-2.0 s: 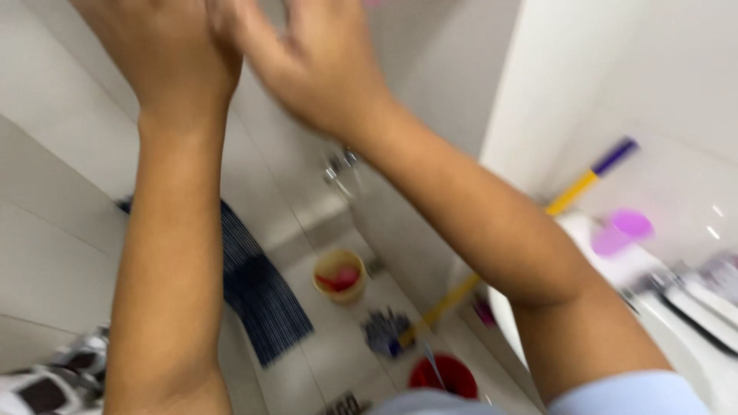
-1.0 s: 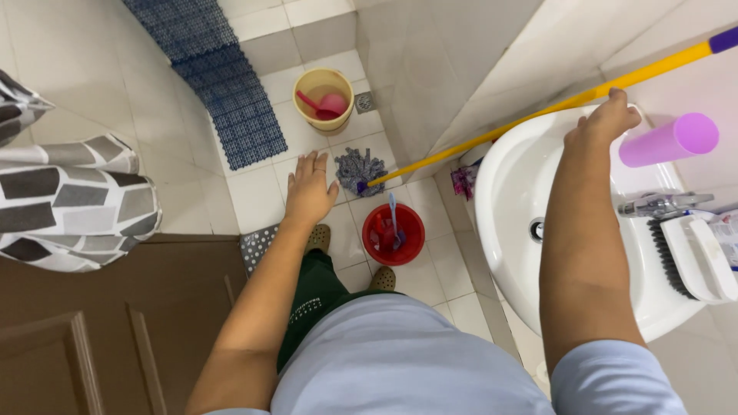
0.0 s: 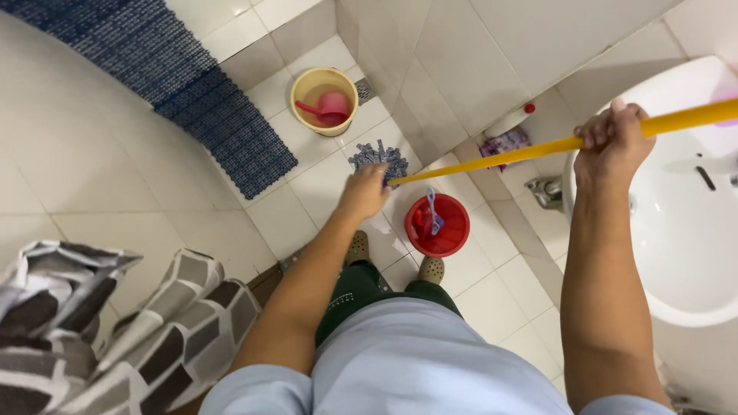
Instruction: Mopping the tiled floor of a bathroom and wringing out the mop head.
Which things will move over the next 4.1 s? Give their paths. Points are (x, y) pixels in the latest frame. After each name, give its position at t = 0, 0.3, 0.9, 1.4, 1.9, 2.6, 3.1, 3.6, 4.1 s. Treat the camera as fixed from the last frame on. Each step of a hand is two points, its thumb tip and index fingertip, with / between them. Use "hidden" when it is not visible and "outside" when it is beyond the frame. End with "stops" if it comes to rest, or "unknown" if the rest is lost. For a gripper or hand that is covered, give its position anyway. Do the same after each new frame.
yellow-handled mop with blue-white cloth head: (502, 159) (463, 213) (468, 266) (383, 278) (384, 287) (403, 306) (375, 328) outside outside
left hand: (388, 189)/(385, 164) (432, 233)/(444, 193) (476, 247)/(469, 241) (380, 273)/(379, 263) (395, 260)/(389, 262) (406, 290)/(407, 279) (379, 310)/(376, 300) outside outside
right hand: (622, 104)/(624, 128) (537, 214)/(544, 230) (627, 379)/(624, 381) (498, 338)/(495, 344) (479, 404)/(472, 413) outside outside outside outside

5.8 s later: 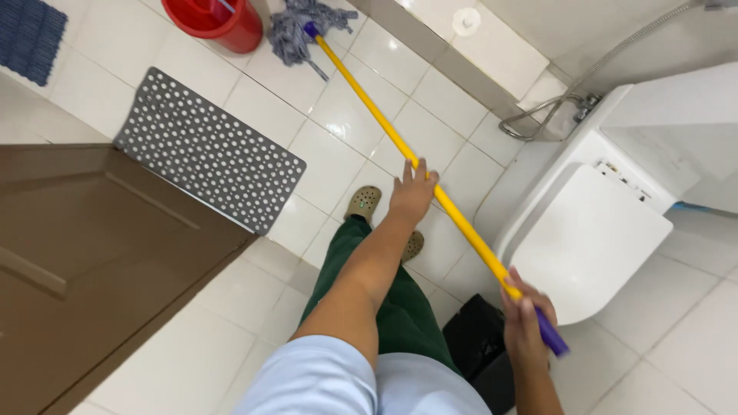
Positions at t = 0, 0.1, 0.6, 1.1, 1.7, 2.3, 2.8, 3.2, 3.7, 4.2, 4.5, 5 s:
yellow-handled mop with blue-white cloth head: (415, 164) (394, 144) (409, 150) (492, 285) (402, 231) (380, 228) (498, 277) (524, 315) (454, 216) (362, 157) (467, 222) (584, 300)
left hand: (427, 191)/(432, 174) (412, 175)/(415, 154) (431, 179)/(432, 159) (542, 335)/(556, 324) (394, 228)/(401, 221) (372, 223)/(380, 213) (517, 309)/(531, 296) (558, 357)/(585, 356) (470, 244)/(490, 236) (385, 193)/(389, 174) (483, 249)/(489, 227) (658, 386)/(655, 355)
right hand: (527, 303)/(519, 299) (494, 265)/(489, 265) (515, 279)/(510, 276) unknown

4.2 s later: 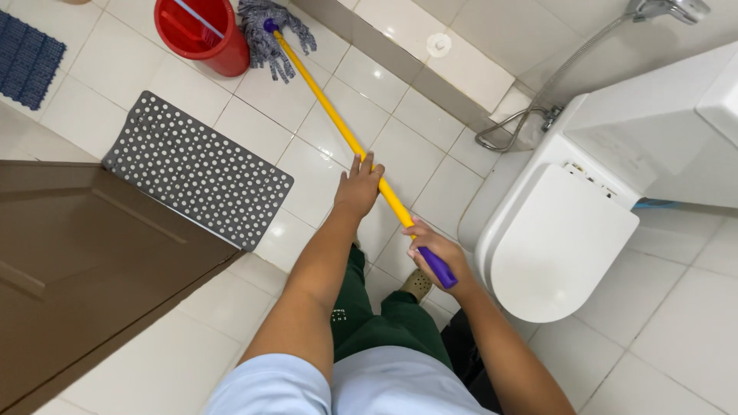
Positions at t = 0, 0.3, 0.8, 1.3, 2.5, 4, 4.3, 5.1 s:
yellow-handled mop with blue-white cloth head: (357, 150) (452, 213) (562, 297) (517, 251) (419, 19) (381, 171) (493, 249) (434, 190)
left hand: (378, 189)/(381, 171) (468, 244)/(473, 224) (628, 370)/(625, 342) (562, 270)/(541, 245) (445, 10)/(416, 13) (394, 181)/(395, 168) (504, 256)/(510, 248) (436, 197)/(446, 185)
right hand: (416, 252)/(416, 248) (540, 335)/(541, 331) outside unknown

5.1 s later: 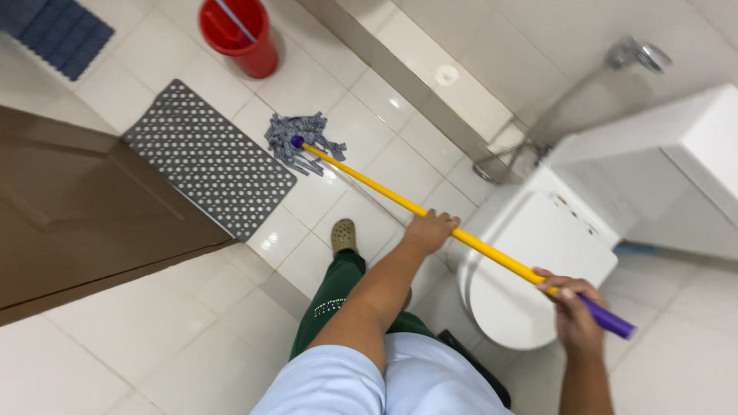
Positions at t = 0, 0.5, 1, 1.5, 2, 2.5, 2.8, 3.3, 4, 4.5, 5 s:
yellow-handled mop with blue-white cloth head: (444, 226) (244, 134) outside outside outside outside outside outside outside outside outside
left hand: (445, 234)/(456, 224) (290, 168)/(286, 146) (229, 65)/(207, 28) outside outside outside outside outside outside outside outside
right hand: (565, 293)/(557, 299) (308, 189)/(308, 193) (217, 32)/(222, 30) outside outside outside outside outside outside outside outside

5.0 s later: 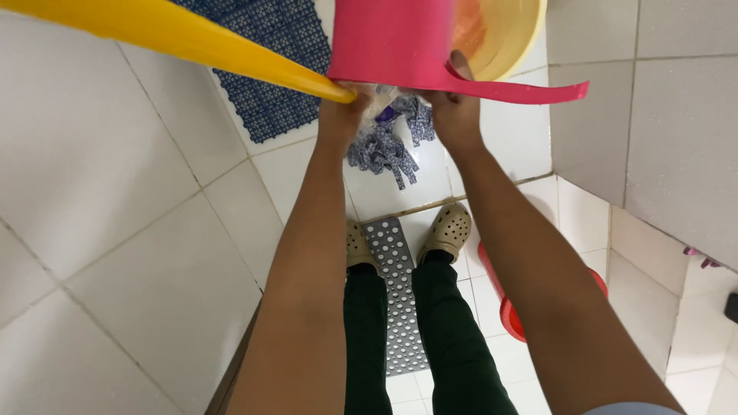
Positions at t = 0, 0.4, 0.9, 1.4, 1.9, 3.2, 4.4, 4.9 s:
yellow-handled mop with blue-white cloth head: (190, 38) (162, 68) (110, 131) (18, 380) hidden hidden hidden outside
pink plastic water dipper: (394, 44) (447, 24) (465, 83) stops
left hand: (349, 83)/(354, 79) (355, 96)/(353, 110) (341, 146)/(339, 166) (438, 361)/(382, 338) unknown
right hand: (427, 72)/(428, 60) (464, 72)/(469, 73) (443, 241)/(442, 234) (428, 289)/(441, 271) (442, 324)/(540, 301) (483, 277)/(640, 283) (540, 276)/(622, 257) (511, 311)/(597, 278)

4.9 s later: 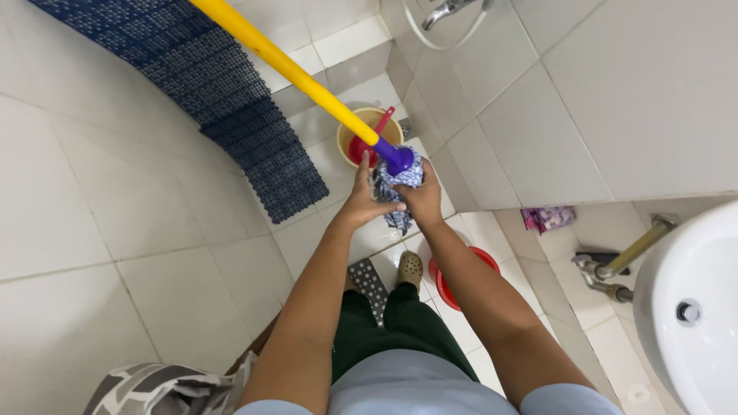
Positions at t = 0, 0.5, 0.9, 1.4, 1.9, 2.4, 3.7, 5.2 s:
yellow-handled mop with blue-white cloth head: (306, 83) (303, 88) (308, 82) (298, 83) (303, 84) (288, 84) (290, 87) (310, 85)
left hand: (403, 207)/(364, 152) (392, 180)/(381, 157) (394, 177)/(383, 149) (393, 168)/(379, 144) (391, 165)/(379, 142) (385, 165)/(375, 142) (377, 157)/(366, 137) (397, 157)/(420, 133)
right hand: (393, 186)/(409, 157) (381, 194)/(395, 146) (369, 205)/(404, 147) (373, 191)/(393, 153) (383, 200)/(404, 143) (371, 185)/(402, 149) (389, 210)/(418, 135) (383, 173)/(397, 136)

